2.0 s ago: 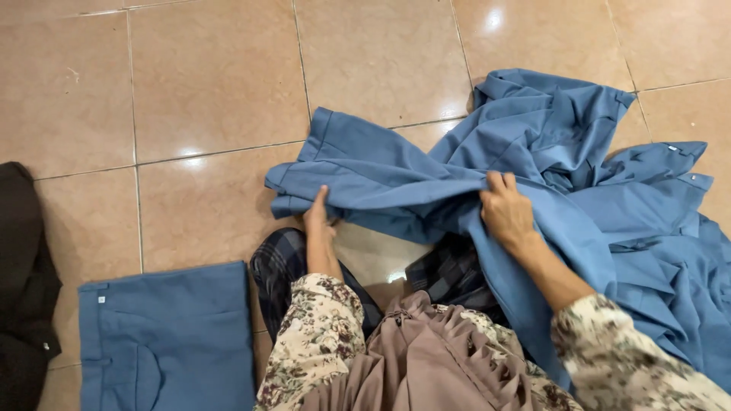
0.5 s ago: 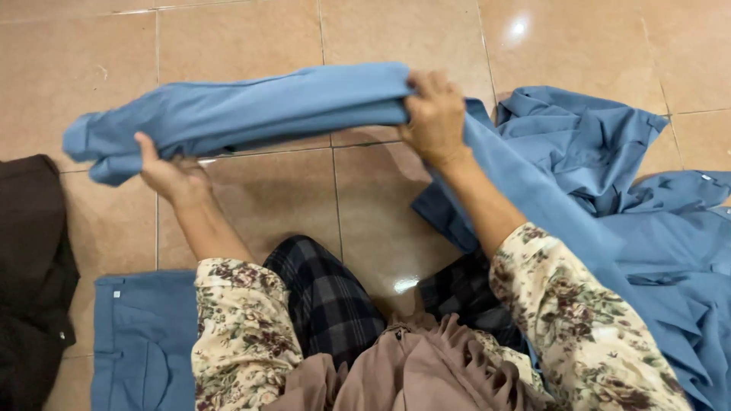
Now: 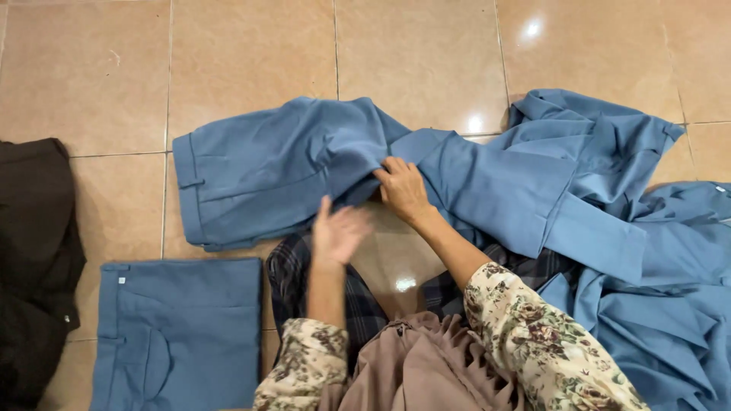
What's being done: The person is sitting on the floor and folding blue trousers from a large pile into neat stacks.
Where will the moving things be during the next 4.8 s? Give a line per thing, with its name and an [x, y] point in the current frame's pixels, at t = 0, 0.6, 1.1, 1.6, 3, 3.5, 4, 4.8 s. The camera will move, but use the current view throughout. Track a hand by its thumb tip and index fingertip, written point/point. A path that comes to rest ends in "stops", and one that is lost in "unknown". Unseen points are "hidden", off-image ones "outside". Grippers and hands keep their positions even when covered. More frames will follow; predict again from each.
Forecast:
blue trousers: [365, 166] [347, 172] [310, 180] [310, 177] [314, 179] [329, 167] [340, 168] [321, 178]
left hand: [326, 195]/[347, 209] [257, 169]/[268, 165] [248, 207]/[240, 223] [291, 191]/[290, 183] [352, 219]/[355, 225] [301, 206]/[328, 194] [302, 193]/[305, 190] [258, 216]/[256, 224]
right hand: [384, 181]/[378, 175] [420, 222]/[405, 194] [447, 185]/[453, 171] [447, 168]/[452, 160] [442, 130]/[455, 126] [527, 138]/[530, 142] [580, 109]/[573, 112] [487, 174]/[495, 174]

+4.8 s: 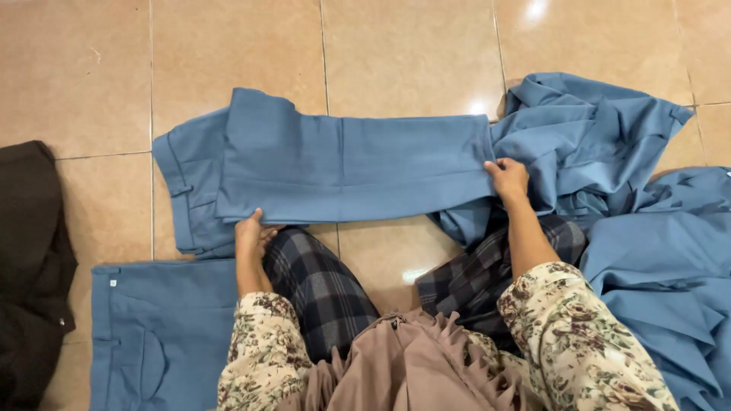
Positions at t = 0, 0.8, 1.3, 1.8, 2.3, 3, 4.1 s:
blue trousers: [320, 169] [322, 166] [320, 166] [320, 165] [317, 165] [316, 164] [332, 159]
left hand: [258, 208]/[256, 216] [350, 224]/[346, 211] [352, 224]/[345, 213] [349, 227]/[344, 211] [335, 222]/[333, 199] [347, 178]/[327, 161] [373, 182]/[360, 172]
right hand: [487, 163]/[496, 163] [484, 163]/[496, 155] [490, 129]/[498, 126] [501, 149]/[509, 137] [496, 151]/[502, 132] [443, 164]/[458, 145] [520, 111]/[514, 104]

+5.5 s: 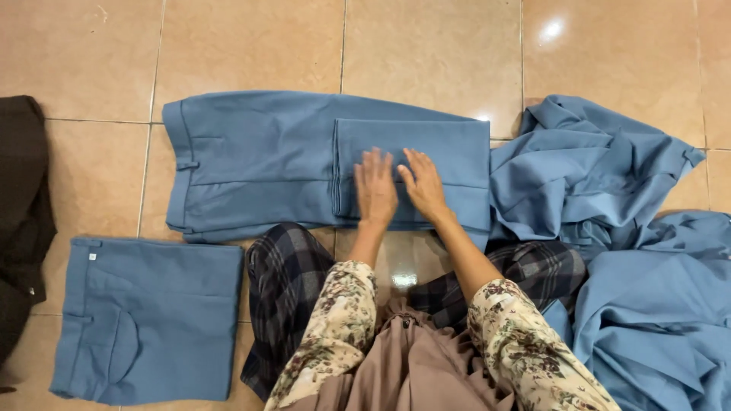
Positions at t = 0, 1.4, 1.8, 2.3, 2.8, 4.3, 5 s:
blue trousers: [331, 168] [393, 153] [397, 155] [382, 156] [377, 158] [378, 173] [386, 183]
left hand: [390, 182]/[389, 156] [426, 187]/[409, 168] [445, 197]/[449, 191] [354, 172]/[343, 170] [320, 181]/[294, 172] [319, 182]/[295, 176] [344, 182]/[316, 170]
right hand: [401, 168]/[405, 149] [546, 119]/[553, 97] [459, 133]/[466, 107] [377, 175]/[378, 156] [385, 231]/[391, 191] [424, 217]/[432, 204] [446, 216]/[456, 206]

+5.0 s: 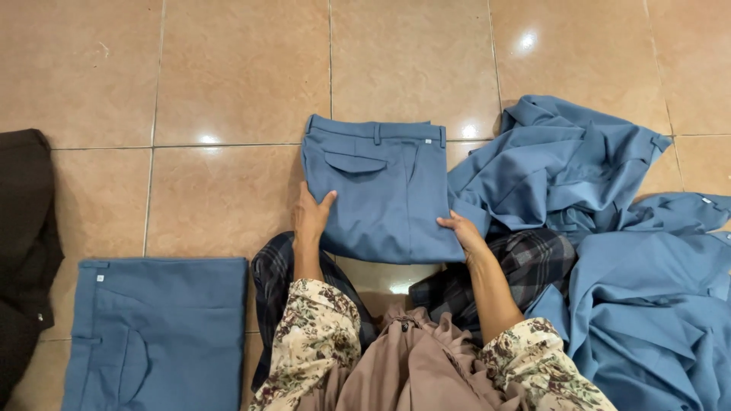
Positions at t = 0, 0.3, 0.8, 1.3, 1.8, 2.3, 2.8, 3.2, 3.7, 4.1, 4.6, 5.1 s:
blue trousers: [377, 191] [384, 199] [384, 199] [384, 199] [386, 201] [385, 195] [259, 179] [118, 329] [157, 339] [149, 349] [152, 350] [156, 323]
left hand: [334, 194]/[306, 184] [333, 195]/[309, 174] [352, 202]/[334, 185] [349, 204]/[337, 185] [344, 207]/[328, 209] [335, 198]/[326, 200] [204, 230]/[205, 238] [86, 400]/[101, 406] [162, 397]/outside outside [164, 405]/outside [162, 300]/[120, 311]
right hand: [440, 219]/[449, 208] [447, 219]/[453, 198] [421, 201]/[432, 180] [423, 200]/[422, 182] [420, 205]/[437, 193] [426, 196]/[429, 181] [293, 147]/[282, 129] [133, 259]/[109, 248] [219, 260]/[210, 248] [197, 274]/[179, 264] [204, 285]/[186, 267] [201, 267]/[182, 243]

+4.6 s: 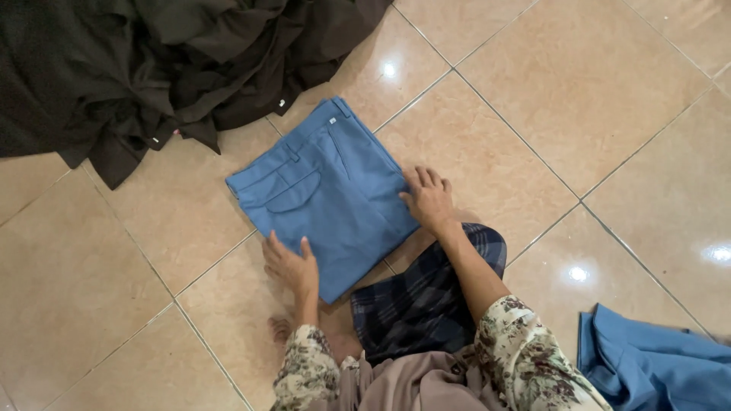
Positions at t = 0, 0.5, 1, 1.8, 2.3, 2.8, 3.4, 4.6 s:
blue trousers: [324, 196] [482, 229] stops
blue trousers: [651, 363] [651, 363] [651, 363] [651, 363] [645, 358] [661, 341] [594, 284] [630, 312]
left hand: [304, 240]/[270, 232] [375, 178]/[350, 157] [479, 176]/[466, 149] [661, 339]/[676, 315] [663, 408]/[676, 394] [706, 353]/[692, 312] [579, 255]/[575, 251] [680, 275]/[691, 248]
right hand: [400, 196]/[404, 173] [419, 186]/[426, 157] [511, 193]/[530, 171] [682, 364]/[724, 372] outside [639, 349]/[640, 332] [714, 381]/outside [618, 347]/[612, 343]

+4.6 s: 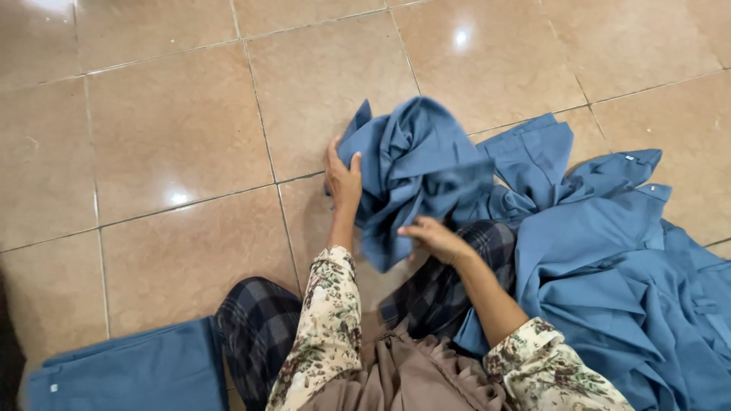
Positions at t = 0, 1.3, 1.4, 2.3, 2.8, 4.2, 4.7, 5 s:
blue trousers: [411, 171] [393, 166] [383, 176] [375, 186] [372, 189] [300, 206] [282, 208] [270, 202]
left hand: [358, 155]/[338, 138] [346, 235]/[347, 222] [323, 232]/[324, 219] [308, 251]/[296, 240] [269, 238]/[274, 240] [282, 242]/[306, 241] [222, 228]/[224, 228] [179, 250]/[156, 283]
right hand: [400, 229]/[401, 226] [433, 130]/[428, 91] [392, 133]/[390, 82] [348, 195]/[346, 188] [346, 262]/[333, 261] [308, 240]/[310, 238] [322, 256]/[310, 242] [348, 232]/[346, 230]

